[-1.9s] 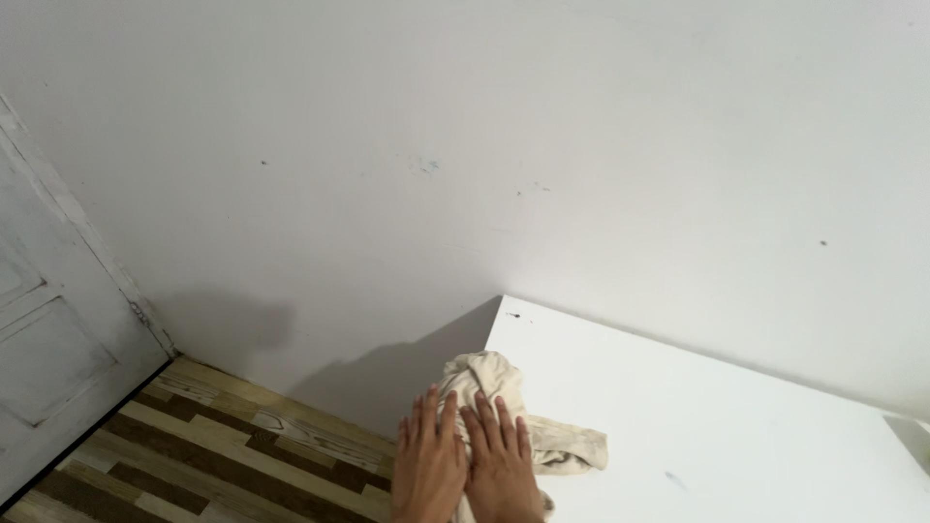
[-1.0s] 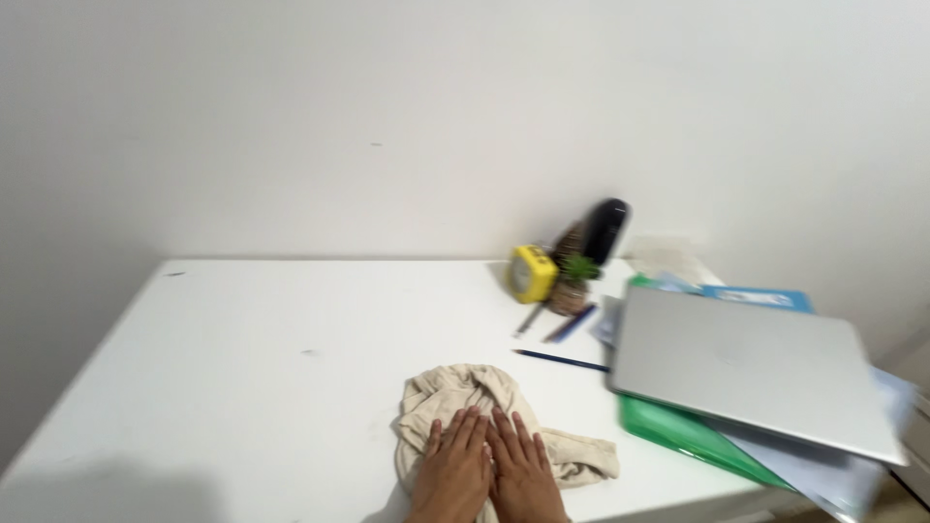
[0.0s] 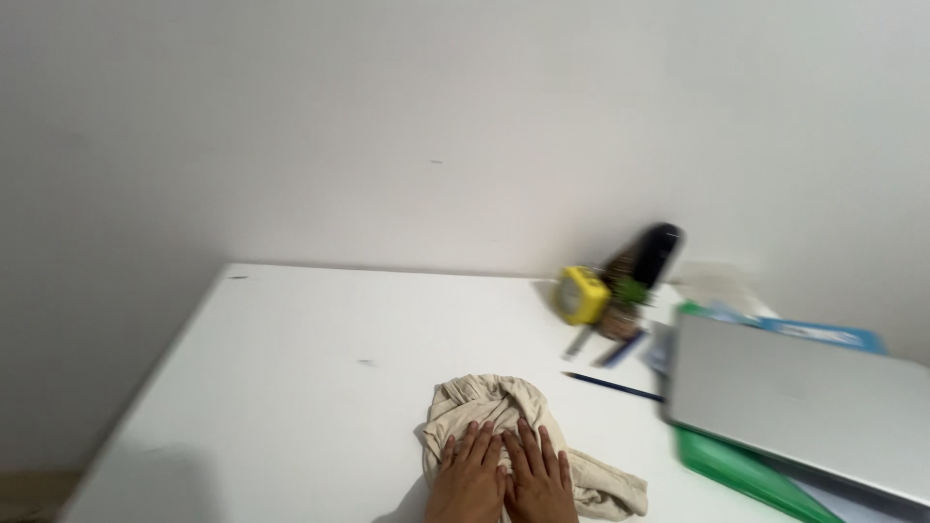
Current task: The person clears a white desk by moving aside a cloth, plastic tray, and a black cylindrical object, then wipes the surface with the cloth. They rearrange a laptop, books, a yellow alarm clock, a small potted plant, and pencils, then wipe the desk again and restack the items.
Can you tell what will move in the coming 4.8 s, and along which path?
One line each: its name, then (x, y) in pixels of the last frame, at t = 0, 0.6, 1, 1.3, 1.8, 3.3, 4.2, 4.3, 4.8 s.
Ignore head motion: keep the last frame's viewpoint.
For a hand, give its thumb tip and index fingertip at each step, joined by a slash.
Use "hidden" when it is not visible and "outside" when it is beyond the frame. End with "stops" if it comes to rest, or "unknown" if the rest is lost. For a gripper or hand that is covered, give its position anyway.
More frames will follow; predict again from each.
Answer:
cream cloth: (500, 442) (272, 432) (254, 403) (269, 379) (274, 355) (473, 364) (221, 434) (212, 437) (245, 428)
left hand: (501, 464)/(493, 435) (254, 457)/(256, 428) (248, 411)/(252, 387) (263, 382)/(265, 361) (270, 358)/(270, 341) (472, 388)/(468, 364) (143, 494)/(138, 479) (140, 473)/(135, 460) (284, 441)/(265, 407)
right hand: (503, 468)/(508, 432) (276, 461)/(283, 420) (263, 422)/(268, 386) (270, 391)/(277, 360) (275, 366)/(279, 337) (482, 388)/(484, 356) (186, 471)/(192, 424) (176, 478)/(183, 431) (295, 466)/(295, 429)

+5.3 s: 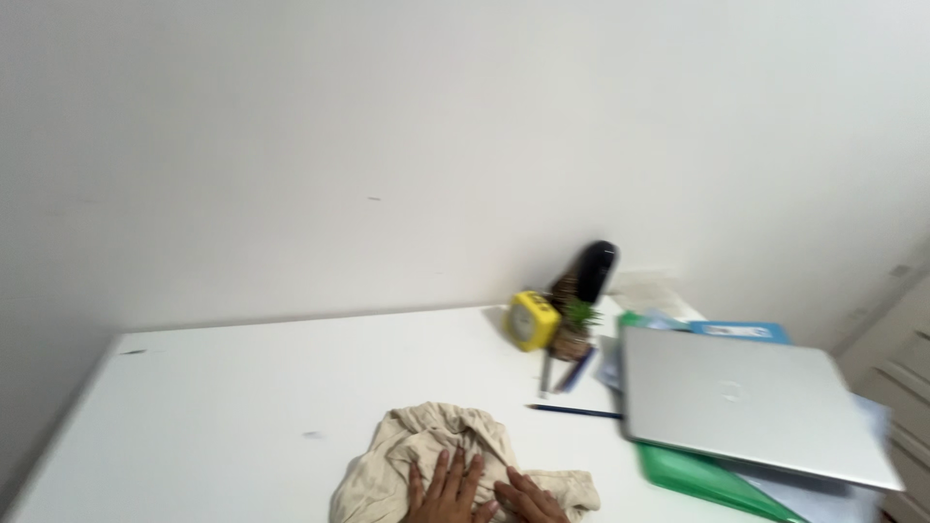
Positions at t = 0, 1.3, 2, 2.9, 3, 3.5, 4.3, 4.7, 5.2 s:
cream cloth: (439, 465) outside hidden hidden hidden hidden hidden hidden hidden
yellow alarm clock: (530, 320) (530, 320) (530, 320) (530, 320) (531, 330) (538, 331) (395, 308) (398, 313) (391, 317)
small potted plant: (574, 331) (574, 331) (574, 331) (574, 331) (584, 333) (588, 325) (572, 332) (576, 314) (521, 281)
left hand: (493, 501)/(474, 457) outside (438, 434)/(439, 396) (516, 344)/(511, 293) (517, 353)/(511, 297) (528, 348)/(528, 306) (392, 326)/(369, 297) (395, 332)/(371, 303) (381, 335)/(361, 300)
right hand: (508, 510)/(500, 480) outside (530, 426)/(526, 407) (568, 376)/(588, 340) (561, 377)/(584, 340) (557, 365)/(572, 343) (547, 366)/(567, 346) (550, 349)/(575, 333) (498, 327)/(514, 309)

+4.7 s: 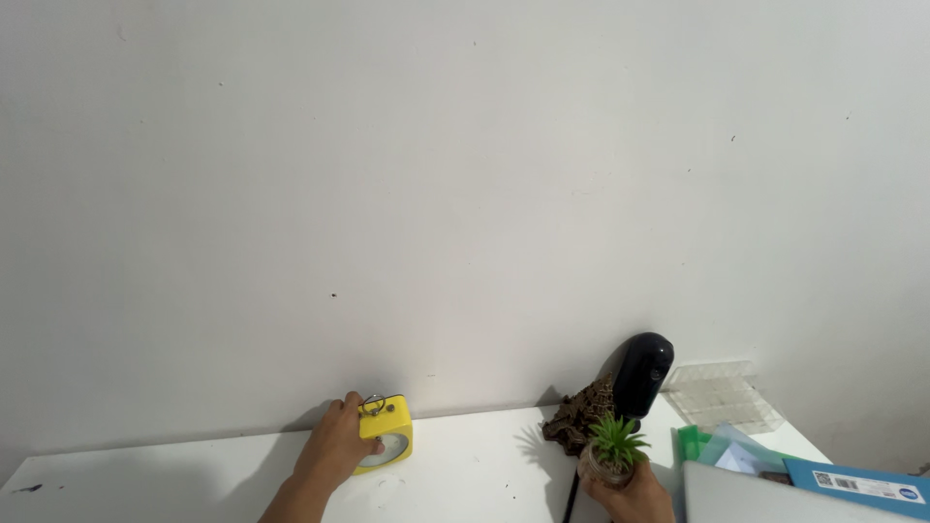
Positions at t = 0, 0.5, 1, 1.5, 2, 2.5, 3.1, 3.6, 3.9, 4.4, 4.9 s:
small potted plant: (612, 453) (526, 421) (446, 418) (427, 424) (428, 429) (421, 430) (444, 431) stops
silver HP laptop: (770, 501) (770, 501) (770, 501) (770, 501) (770, 501) (770, 501) (770, 501) (770, 501) (770, 501) outside outside
left hand: (381, 452)/(360, 410) (366, 452)/(351, 405) (327, 472)/(321, 419) (311, 504)/(305, 449) (359, 482)/(338, 420) (369, 460)/(344, 421) (461, 438)/(459, 370) outside outside outside outside
right hand: (587, 479)/(624, 454) (510, 455)/(536, 424) (444, 452)/(471, 424) (423, 459)/(454, 430) (421, 465)/(453, 437) (418, 470)/(448, 445) (551, 462)/(579, 421) outside outside outside outside

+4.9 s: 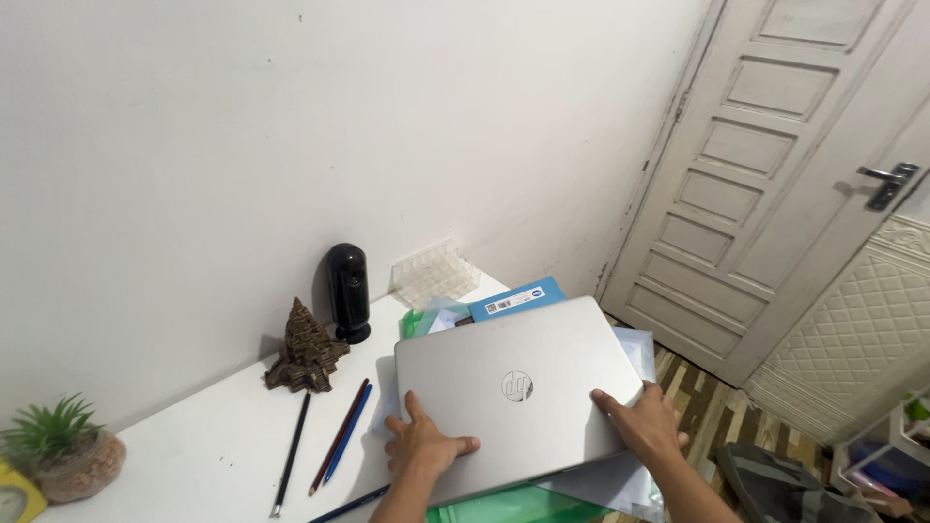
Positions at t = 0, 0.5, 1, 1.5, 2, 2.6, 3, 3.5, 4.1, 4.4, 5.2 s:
silver HP laptop: (517, 389) (481, 377) (282, 441) outside outside outside outside outside outside stops
left hand: (479, 442)/(407, 394) (447, 441)/(362, 410) outside outside unknown
right hand: (593, 397)/(644, 390) (559, 368)/(606, 352) (386, 375)/(434, 333) outside/(146, 469) outside outside outside outside outside (112, 496)/(119, 431) (569, 376)/(587, 340)

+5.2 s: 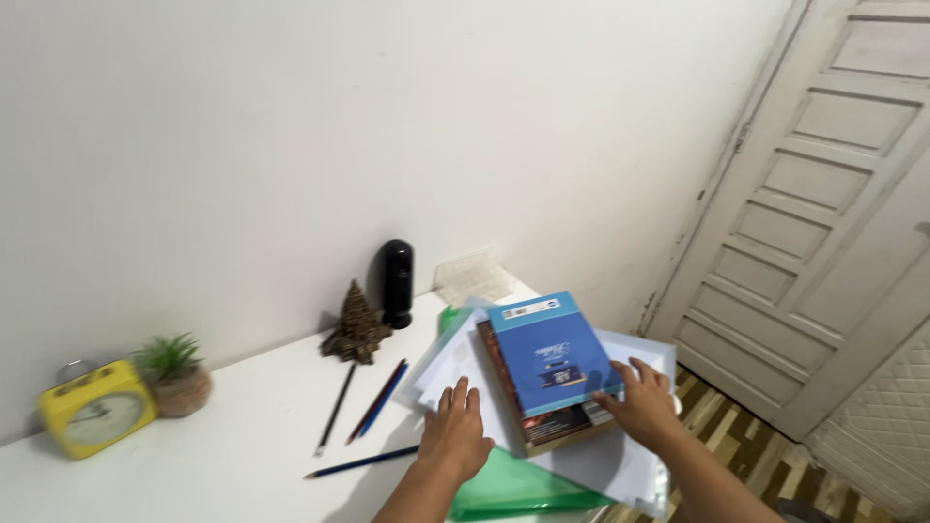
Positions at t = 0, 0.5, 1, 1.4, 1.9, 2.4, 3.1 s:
blue notebook: (551, 353) (554, 361) (546, 377) (537, 383) (486, 396) (475, 409) (478, 413)
thick dark ornate book: (554, 423) (561, 429) (570, 439) (582, 384) (554, 384) (575, 347) (314, 437)
left hand: (489, 444)/(470, 390) (537, 437)/(510, 396) (537, 423)/(495, 398) (510, 417)/(486, 405) (447, 430)/(423, 419) (446, 438)/(415, 423) (285, 477)/(296, 494)
right hand: (592, 398)/(613, 366) (586, 400)/(615, 368) (588, 412)/(610, 387) (598, 383)/(603, 397) (568, 408)/(584, 406) (604, 343)/(614, 345) (376, 418)/(378, 436)

